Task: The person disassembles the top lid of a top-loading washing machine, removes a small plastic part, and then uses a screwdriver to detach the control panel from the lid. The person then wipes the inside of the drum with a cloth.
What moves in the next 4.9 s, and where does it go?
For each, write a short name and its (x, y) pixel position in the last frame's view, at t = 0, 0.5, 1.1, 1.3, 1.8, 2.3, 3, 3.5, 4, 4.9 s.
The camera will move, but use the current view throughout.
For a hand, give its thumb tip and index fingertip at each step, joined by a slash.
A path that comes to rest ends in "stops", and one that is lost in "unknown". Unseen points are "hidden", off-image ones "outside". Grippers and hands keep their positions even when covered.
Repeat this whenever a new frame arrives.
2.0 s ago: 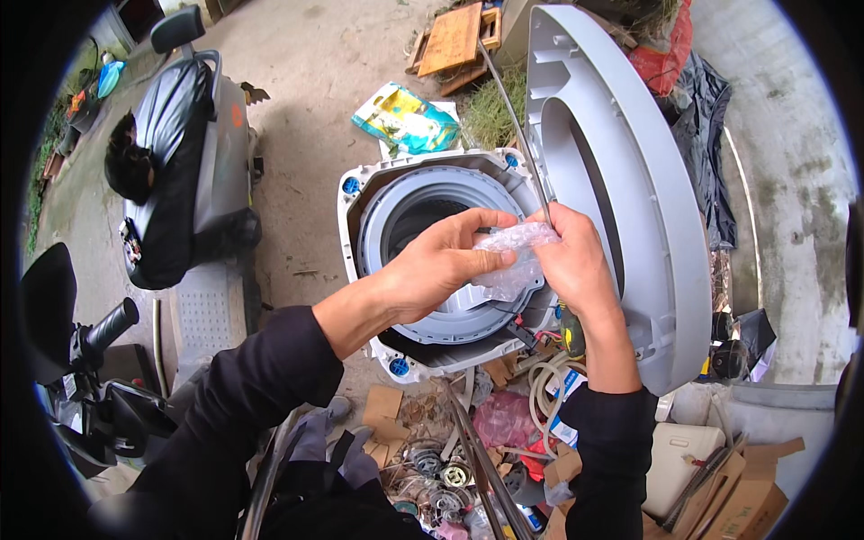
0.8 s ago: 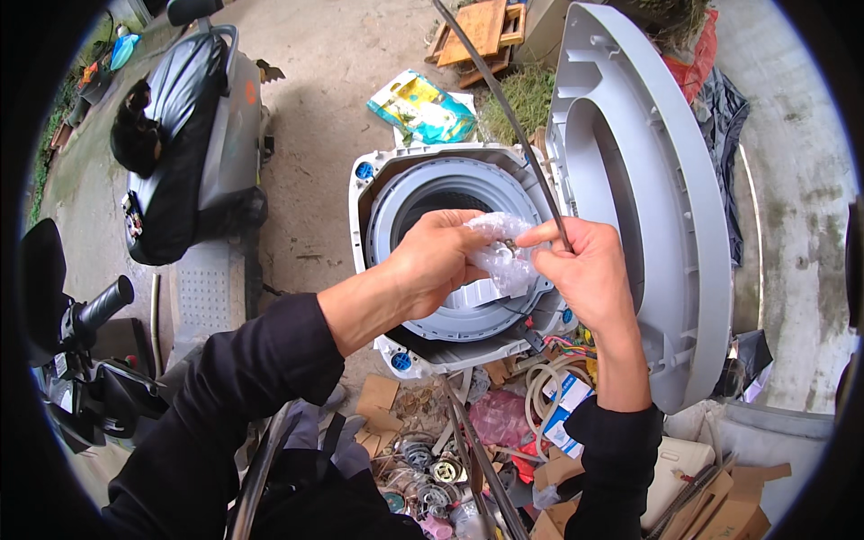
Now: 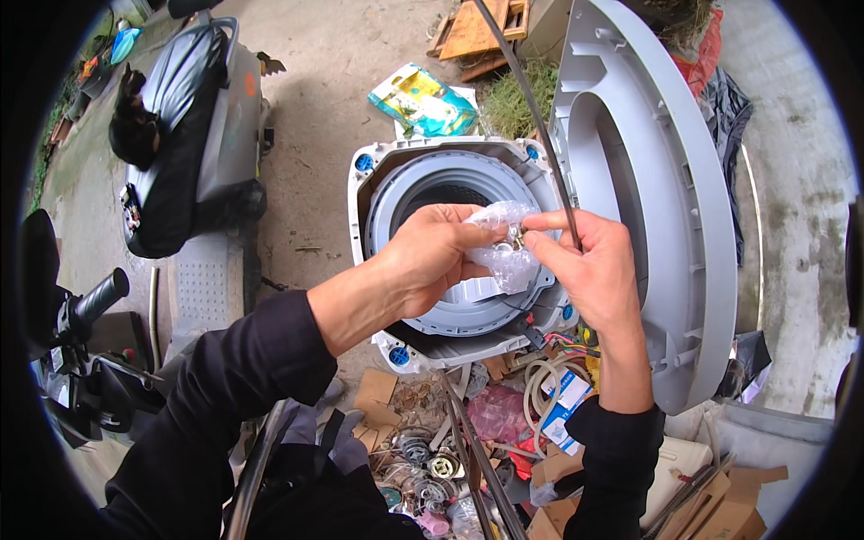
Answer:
bubble wrap bag: (506, 244) (512, 246) (508, 246) (510, 246) (515, 245) (500, 255) (462, 248) (434, 238) (392, 231) (367, 147)
long screwdriver with yellow-black handle: (555, 169) (579, 174) (562, 166) (547, 171) (526, 172) (516, 172) (534, 171) (533, 171) (540, 176) (525, 171)
left hand: (507, 225)/(517, 225) (515, 231)/(526, 227) (507, 225)/(517, 220) (509, 219)/(521, 218) (509, 216)/(518, 215) (519, 248)/(515, 236) (465, 239)/(478, 228) (429, 236)/(453, 217) (423, 220)/(409, 219) (364, 144)/(367, 124)
right hand: (533, 245)/(534, 227) (538, 233)/(538, 229) (542, 233)/(540, 229) (541, 238)/(539, 231) (545, 236)/(548, 231) (538, 245)/(541, 242) stops

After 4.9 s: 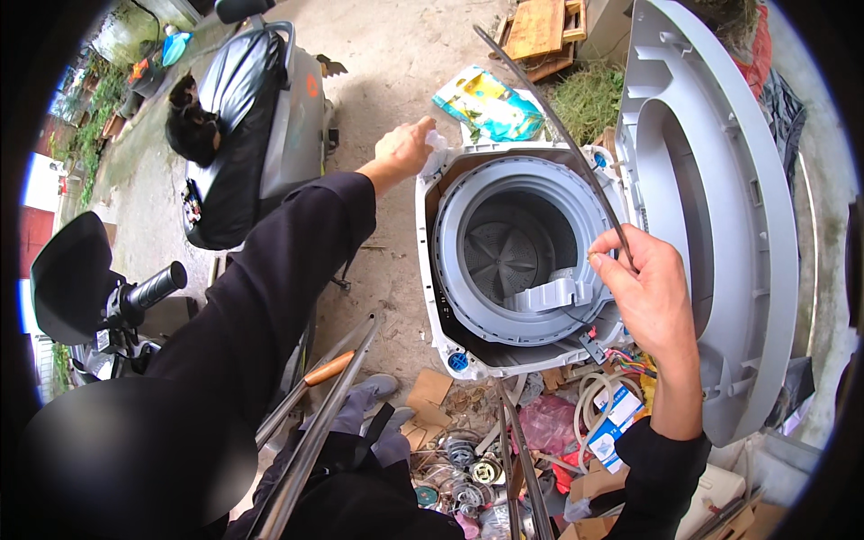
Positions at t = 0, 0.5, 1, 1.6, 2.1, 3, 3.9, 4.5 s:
long screwdriver with yellow-black handle: (594, 182) (600, 187) (584, 183) (588, 181) (586, 180) (583, 180) (613, 180) (612, 175)
small metal screws: (589, 258) (589, 258) (576, 260) (577, 255) (575, 255) (575, 254) (590, 242) (591, 239)
left hand: (431, 147)/(434, 128) (432, 160)/(431, 154) (417, 143)/(425, 144) (431, 161)/(438, 153) (422, 163)/(436, 154) (416, 161)/(430, 158) (526, 246)/(537, 242) (466, 366)/(438, 349)

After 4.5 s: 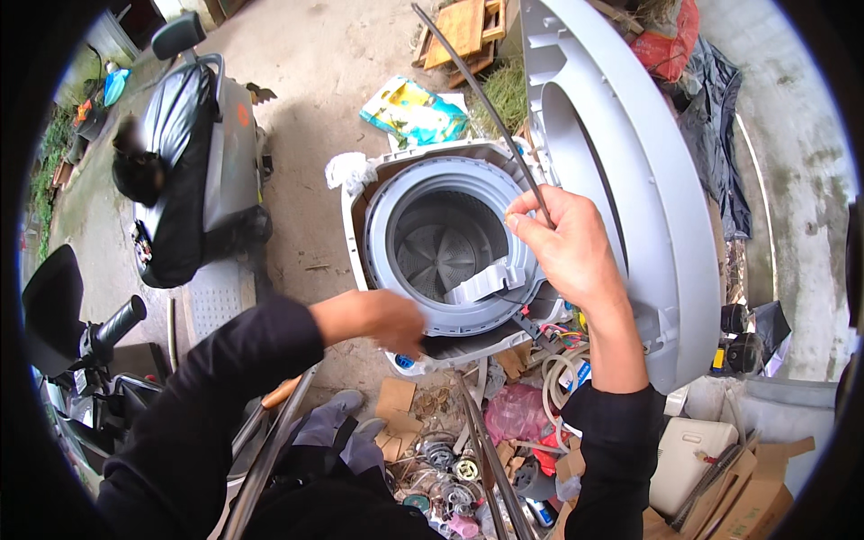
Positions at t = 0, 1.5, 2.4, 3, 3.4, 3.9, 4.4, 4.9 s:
long screwdriver with yellow-black handle: (518, 155) (563, 136) (662, 444) (748, 360) (752, 354) (756, 353) (765, 333) (770, 339)
gray washing machine top lid: (628, 182) (628, 182) (647, 210) (654, 223) (649, 214) (655, 215) (646, 194) (650, 178)
black control board with colored wires: (527, 324) (527, 324) (527, 324) (527, 324) (527, 324) (539, 293) (531, 273) (537, 193)
gray molded plastic part: (486, 282) (486, 282) (486, 282) (486, 282) (486, 282) (486, 282) (522, 227) (508, 285)
left hand: (417, 359)/(388, 347) (607, 181)/(581, 229) (712, 212)/(696, 237) (642, 216)/(623, 257) (552, 355)/(515, 307) (563, 318)/(547, 303) (556, 261)/(528, 280) (549, 161)/(517, 221)
right hand: (519, 219)/(519, 221) (547, 184)/(547, 192) (617, 420)/(619, 416) (677, 333)/(717, 330) (679, 332)/(719, 329) (684, 333)/(720, 329) (685, 314)/(722, 314) (688, 317)/(724, 316)

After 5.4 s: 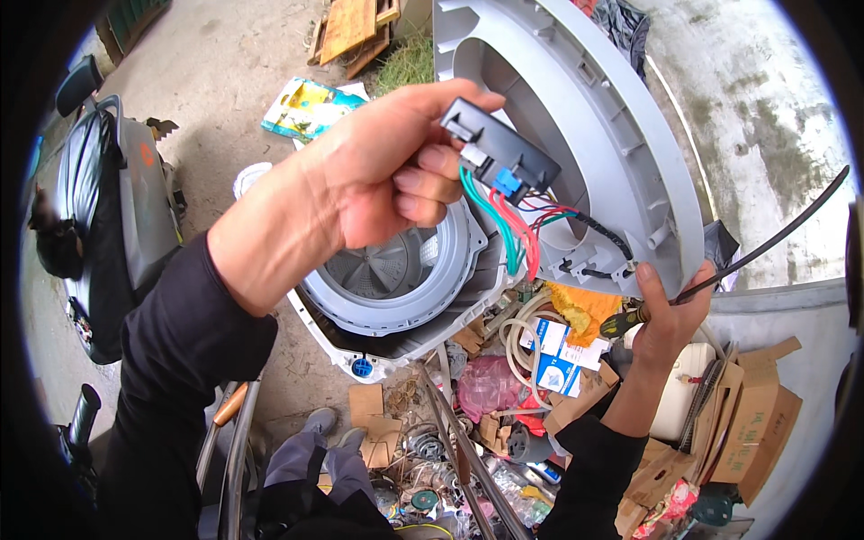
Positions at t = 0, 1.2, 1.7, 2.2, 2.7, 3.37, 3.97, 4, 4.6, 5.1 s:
long screwdriver with yellow-black handle: (729, 270) (666, 206) (693, 154) (661, 136) (629, 126) (611, 164) (626, 68) (627, 73) (729, 63) (710, 70)
gray washing machine top lid: (574, 142) (602, 148) (597, 141) (589, 128) (567, 103) (567, 103) (567, 103) (567, 103) (569, 119) (571, 111)
black control board with colored wires: (499, 146) (606, 78) (649, 61) (634, 63) (656, 61) (665, 84) (652, 116) (649, 118) (507, 109) (537, 82)
gray molded plastic part: hidden hidden (526, 196) hidden hidden hidden (451, 227) (450, 234) (445, 282) (429, 184)
left hand: (494, 98)/(441, 132) (563, 40)/(569, 61) (575, 31)/(574, 61) (558, 33)/(545, 68) (566, 43)/(563, 69) (588, 67)/(571, 116) (584, 169)/(562, 160) (584, 174)/(564, 166) (546, 161)/(521, 192) (564, 133)/(559, 156)
right hand: (643, 265)/(679, 252) (685, 232)/(713, 200) (698, 226)/(710, 167) (674, 185)/(693, 135) (648, 165)/(664, 117) (650, 162)/(673, 116) (659, 160)/(684, 124) (658, 163)/(684, 123) (686, 145)/(683, 97) (671, 143)/(674, 104)

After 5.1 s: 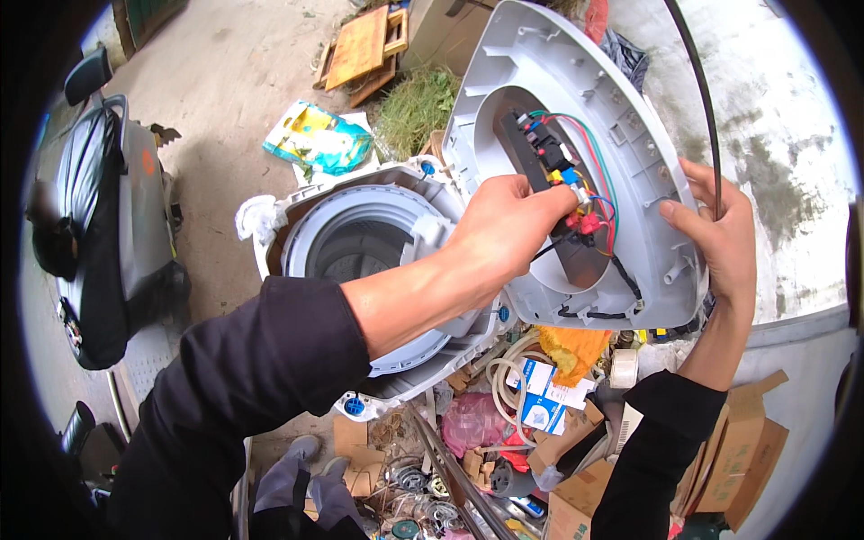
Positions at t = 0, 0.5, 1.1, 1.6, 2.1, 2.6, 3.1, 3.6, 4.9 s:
long screwdriver with yellow-black handle: (713, 135) (699, 155) (696, 142) (680, 142) (647, 180) (655, 143) (716, 171) (722, 178) (667, 169)
gray washing machine top lid: (574, 169) (590, 177) (588, 169) (587, 173) (583, 169) (583, 170) (596, 202) (601, 203) (592, 177)
black control board with colored wires: (558, 175) (566, 169) (560, 185) (563, 191) (574, 179) (605, 141) (619, 141) (626, 145) (606, 151)
gray molded plastic part: (435, 243) (467, 275) (515, 323) (493, 345) (478, 323) (566, 264) (566, 262) (561, 243) (528, 270)
left hand: (567, 199)/(561, 221) (576, 195)/(567, 211) (563, 233)/(517, 237) (584, 257)/(568, 262) (602, 233)/(579, 236) (658, 167)/(617, 198) (665, 168)/(629, 190) (673, 166)/(645, 186) (620, 186)/(600, 180)
right hand: (668, 209)/(673, 167) (662, 210)/(669, 171) (661, 213)/(671, 170) (658, 213)/(670, 168) (664, 209)/(678, 178) (667, 205)/(672, 179) (684, 223)/(687, 180) (691, 230)/(690, 180) (682, 239)/(686, 176)

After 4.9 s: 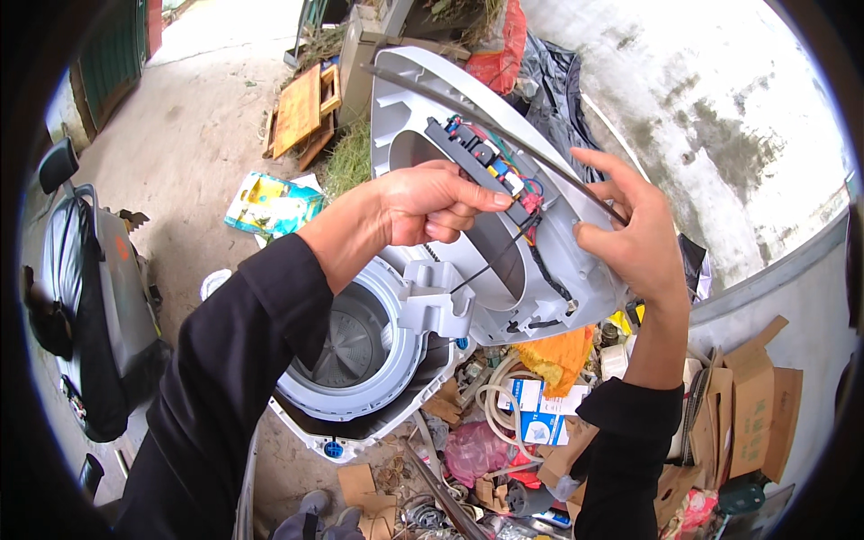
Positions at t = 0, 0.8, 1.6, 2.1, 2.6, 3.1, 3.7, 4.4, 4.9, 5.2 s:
long screwdriver with yellow-black handle: (553, 166) (552, 177) (550, 177) (567, 154) (607, 150) (600, 153) (602, 155) (600, 154) (608, 154) (608, 157)
gray washing machine top lid: (493, 196) (494, 193) (490, 197) (497, 204) (503, 227) stops
black control board with colored wires: (486, 169) (465, 175) (496, 151) (503, 147) (522, 150) (506, 153) (505, 157) (517, 150) stops
gray molded plastic part: (435, 300) (461, 305) (461, 270) (458, 251) (471, 254) (457, 252) (457, 287) (460, 270) (464, 277) (472, 263)
left hand: (509, 198)/(488, 198) (506, 182)/(485, 215) (530, 150)/(504, 190) (542, 159)/(494, 184) (523, 121)/(511, 152) (531, 140)/(506, 178) (527, 147)/(507, 175) (552, 167)/(513, 182) (552, 150)/(523, 178) (551, 150)/(521, 184)
right hand: (586, 230)/(579, 165) (579, 232)/(575, 177) (583, 231)/(577, 173) (594, 220)/(582, 164) (595, 204)/(581, 156) stops

